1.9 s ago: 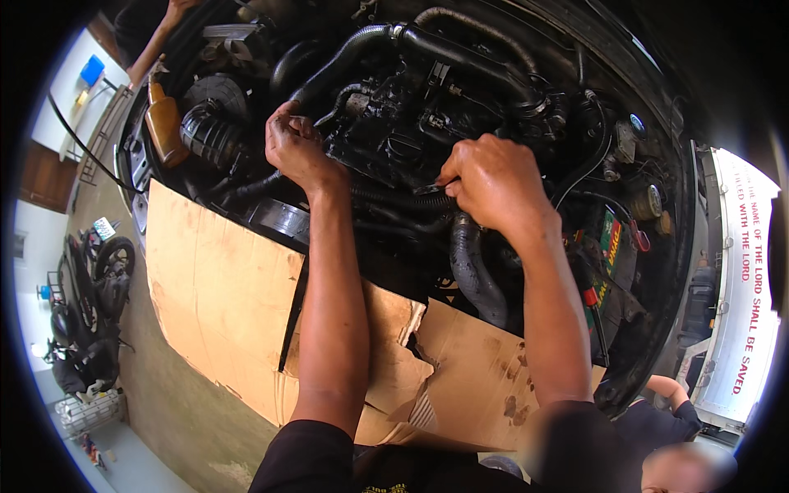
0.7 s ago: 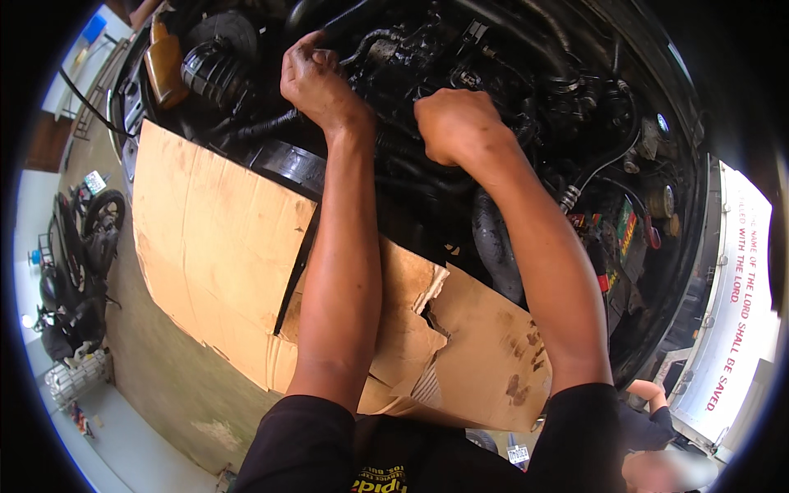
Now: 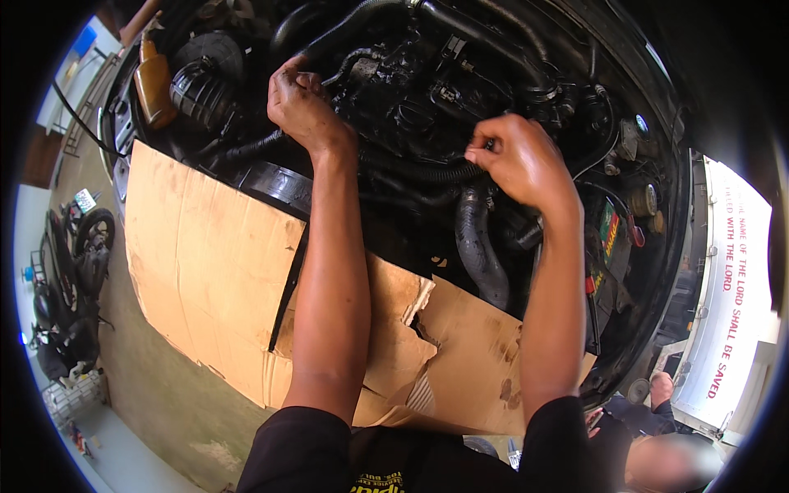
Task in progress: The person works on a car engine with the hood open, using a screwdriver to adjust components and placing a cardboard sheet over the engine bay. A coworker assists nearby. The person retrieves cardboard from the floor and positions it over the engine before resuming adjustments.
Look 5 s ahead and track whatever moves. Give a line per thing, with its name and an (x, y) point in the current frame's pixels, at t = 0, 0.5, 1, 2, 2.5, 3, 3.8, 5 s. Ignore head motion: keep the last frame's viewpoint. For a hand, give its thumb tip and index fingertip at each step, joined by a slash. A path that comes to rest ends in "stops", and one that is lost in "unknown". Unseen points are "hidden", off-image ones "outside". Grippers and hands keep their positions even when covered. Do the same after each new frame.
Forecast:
small thin dark-handled brush tool: (486, 145) hidden hidden hidden (453, 98) hidden hidden hidden
left hand: (285, 69)/(306, 57) (290, 67)/(305, 54) (288, 66)/(305, 53) (287, 63)/(308, 52) (295, 61)/(312, 51) (269, 75)/(281, 62) (281, 61)/(297, 47) (396, 7)/outside
right hand: (471, 152)/(478, 151) (476, 158)/(479, 160) (487, 157)/(490, 161) (457, 127)/(461, 132) (458, 107)/(459, 112) (453, 137)/(449, 143) (434, 130)/(433, 136) (421, 113)/(419, 118)

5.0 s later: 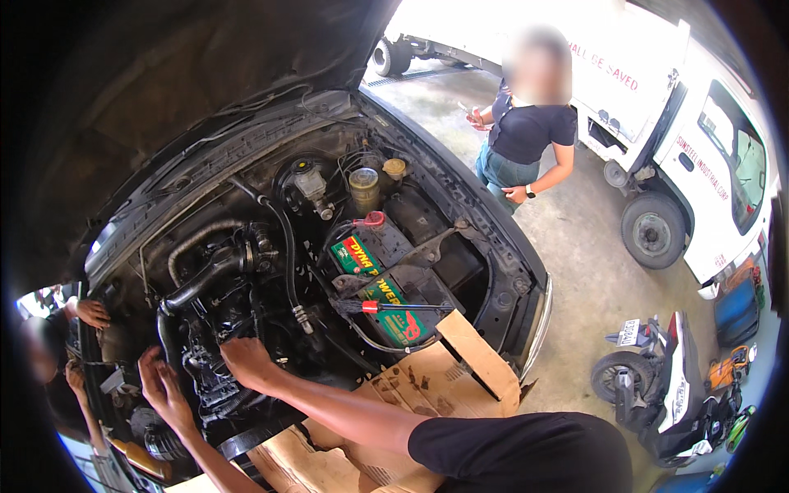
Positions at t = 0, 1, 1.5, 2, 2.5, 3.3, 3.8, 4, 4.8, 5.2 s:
small thin dark-handled brush tool: hidden (227, 353) (237, 374) (226, 374) (232, 373) (228, 382) (226, 387) (225, 390) (225, 388) (229, 392)
left hand: (158, 360)/(155, 349) (173, 388)/(171, 383) (169, 390)/(167, 385) (175, 382)/(171, 377) (175, 386)/(172, 381) (174, 376)/(173, 369) (171, 387)/(167, 382) (161, 398)/(158, 393) (153, 371)/(154, 367) (155, 365)/(157, 361)
right hand: (229, 357)/(232, 359) (233, 357)/(230, 347) (241, 376)/(238, 372) (234, 372)/(231, 367) (240, 372)/(236, 367) (241, 368)/(241, 361) (232, 381)/(227, 375) (231, 386)/(224, 382) stops

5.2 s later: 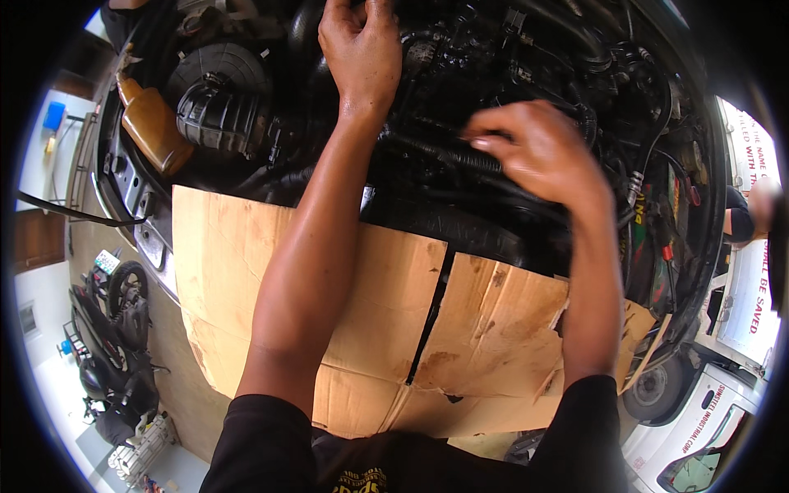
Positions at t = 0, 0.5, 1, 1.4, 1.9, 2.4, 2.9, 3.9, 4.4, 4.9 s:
small thin dark-handled brush tool: (461, 134) (456, 142) (444, 134) (448, 139) (477, 136) (497, 126) (515, 138) (530, 137) (521, 148) (500, 127)
left hand: outside outside outside (395, 7)/(398, 2) (393, 6)/(395, 4) (406, 7)/(410, 6) (401, 8)/(406, 6) (413, 17)/(419, 15) (413, 20)/(422, 17) (433, 27)/(441, 28)
right hand: (485, 140)/(479, 127) (483, 145)/(478, 134) (464, 149)/(462, 141) (474, 156)/(470, 142) (506, 144)/(503, 134) (516, 135)/(515, 123) (528, 143)/(528, 132) (548, 135)/(548, 135) (545, 157)/(546, 159) (513, 152)/(519, 157)

